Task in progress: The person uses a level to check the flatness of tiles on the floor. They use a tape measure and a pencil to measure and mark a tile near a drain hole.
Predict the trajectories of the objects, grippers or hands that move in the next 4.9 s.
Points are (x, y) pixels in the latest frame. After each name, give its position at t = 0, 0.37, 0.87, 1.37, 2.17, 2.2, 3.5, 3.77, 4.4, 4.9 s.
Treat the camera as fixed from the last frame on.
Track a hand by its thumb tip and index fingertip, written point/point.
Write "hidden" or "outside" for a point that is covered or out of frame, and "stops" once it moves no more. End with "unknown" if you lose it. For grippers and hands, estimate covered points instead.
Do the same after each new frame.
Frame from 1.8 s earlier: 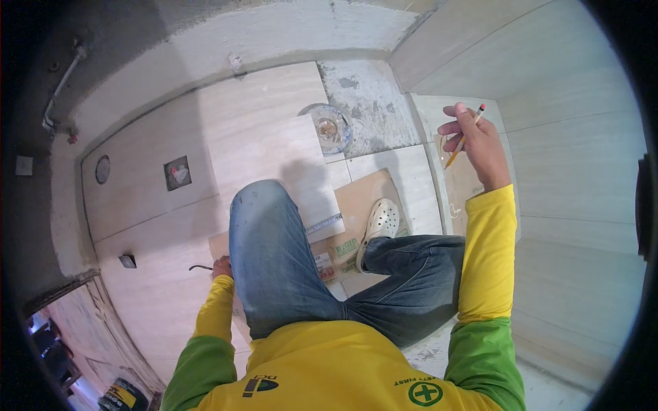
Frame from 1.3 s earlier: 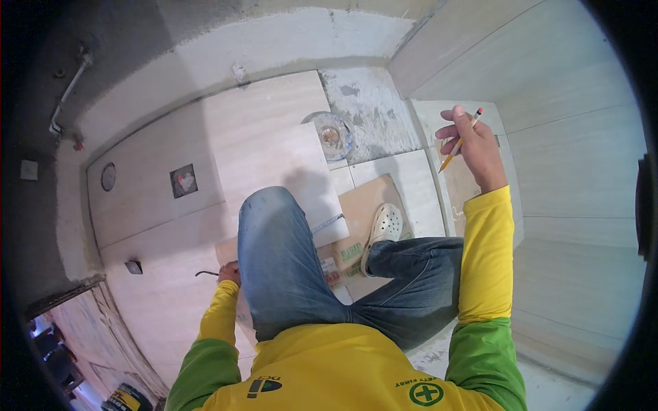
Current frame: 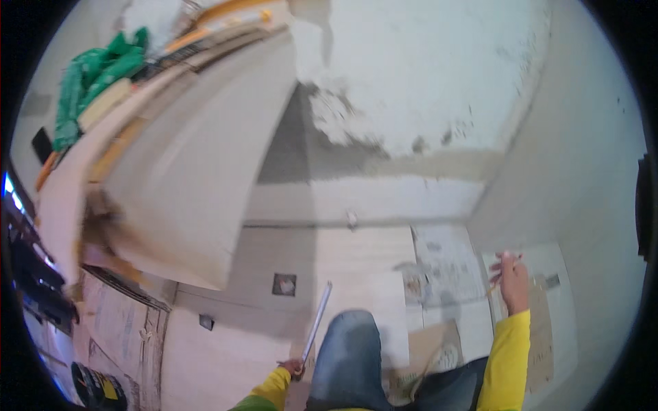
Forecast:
yellow pencil: (502, 275) (474, 265) (464, 266) (481, 274) (489, 279) (494, 273) (459, 272) (453, 286) (455, 308) (425, 350)
black and yellow tape measure: (298, 372) (293, 362) hidden hidden hidden hidden (325, 363) hidden hidden hidden
silver and orange spirit level: (170, 50) (170, 50) (170, 50) (145, 68) outside outside (446, 288) (436, 302) (387, 308) (391, 311)
left hand: (307, 361)/(309, 360) (298, 358)/(293, 357) (333, 235)/(326, 232) outside/(284, 22) (443, 32)/(444, 37) (470, 58)/(467, 61) (441, 314)/(443, 307) (433, 308)/(435, 308) (400, 314)/(381, 311) (403, 317)/(384, 311)
right hand: (507, 251)/(498, 258) (474, 240)/(467, 250) (463, 246)/(457, 259) (475, 262)/(472, 273) (490, 254)/(483, 267) (498, 251)/(490, 266) (443, 276)/(448, 277) (440, 285)/(446, 292) (447, 307)/(447, 315) (417, 352)/(418, 357)

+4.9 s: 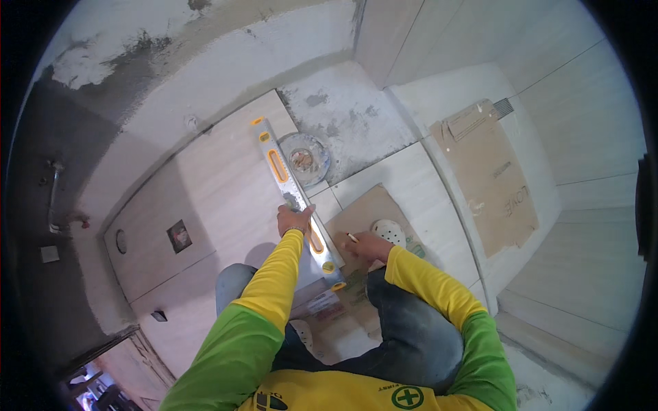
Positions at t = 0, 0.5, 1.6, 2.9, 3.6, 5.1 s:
yellow pencil: (354, 238) (338, 256) (334, 255) (334, 256) (336, 222) (331, 247)
left hand: (308, 206)/(284, 209) (305, 228)/(281, 192) (302, 225)/(276, 195) (304, 227)/(276, 195) unknown
right hand: (343, 248)/(351, 248) (334, 269)/(344, 259) (335, 265)/(336, 258) (332, 267)/(337, 258) (333, 222)/(335, 229) (327, 257)/(329, 243)

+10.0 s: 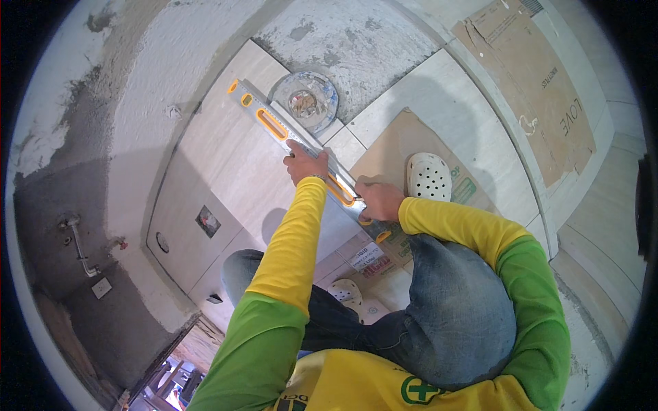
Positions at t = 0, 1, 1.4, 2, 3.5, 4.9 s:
yellow pencil: (360, 199) (363, 199) (347, 123) (289, 110) (299, 123) (333, 152)
left hand: (326, 150)/(285, 140) (333, 156)/(287, 140) (328, 167)/(286, 139) stops
right hand: (364, 214)/(363, 191) (365, 214)/(364, 192) (341, 124)/(347, 128) (293, 113)/(290, 107) (306, 126)/(303, 123) (339, 154)/(337, 150)

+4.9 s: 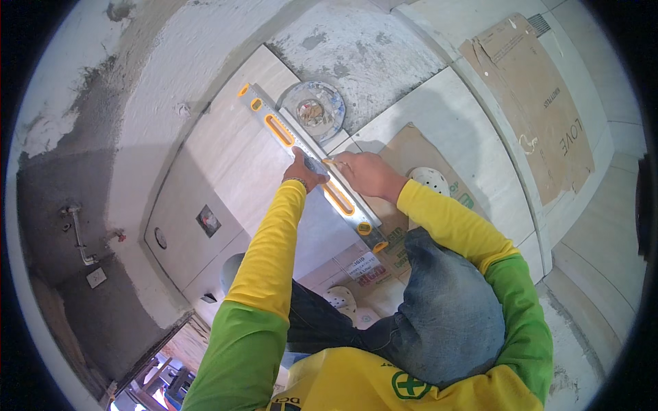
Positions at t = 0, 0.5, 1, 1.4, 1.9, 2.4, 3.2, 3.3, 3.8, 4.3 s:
yellow pencil: (333, 161) (379, 142) (438, 169) (358, 131) (439, 196) (528, 188) (308, 105) (297, 115) (269, 155) (271, 178)
silver and orange spirit level: (311, 165) (313, 163) (262, 149) (192, 138) (291, 92) (234, 96) hidden hidden hidden hidden
left hand: (324, 176)/(290, 145) (333, 166)/(293, 146) (253, 143)/(240, 140) (186, 137)/(188, 133) (282, 103)/(281, 84) (219, 106)/(234, 78) unknown
right hand: (340, 163)/(337, 159) (393, 142)/(389, 140) (450, 155)/(454, 145) (357, 137)/(360, 131) (457, 178)/(460, 166) (545, 177)/(532, 126) (297, 101)/(297, 105) (281, 113)/(281, 117) (254, 153)/(253, 153) (248, 175)/(250, 176)

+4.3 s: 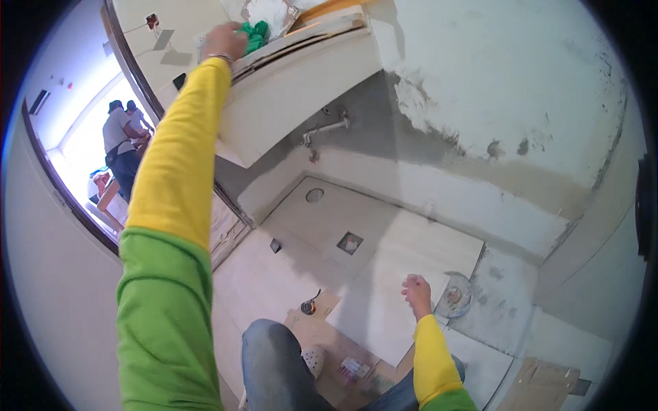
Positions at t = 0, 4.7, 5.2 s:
yellow pencil: (411, 289) (360, 285) (363, 310)
right hand: (410, 274)/(408, 274) (359, 275)/(361, 283) (351, 294)/(361, 304)

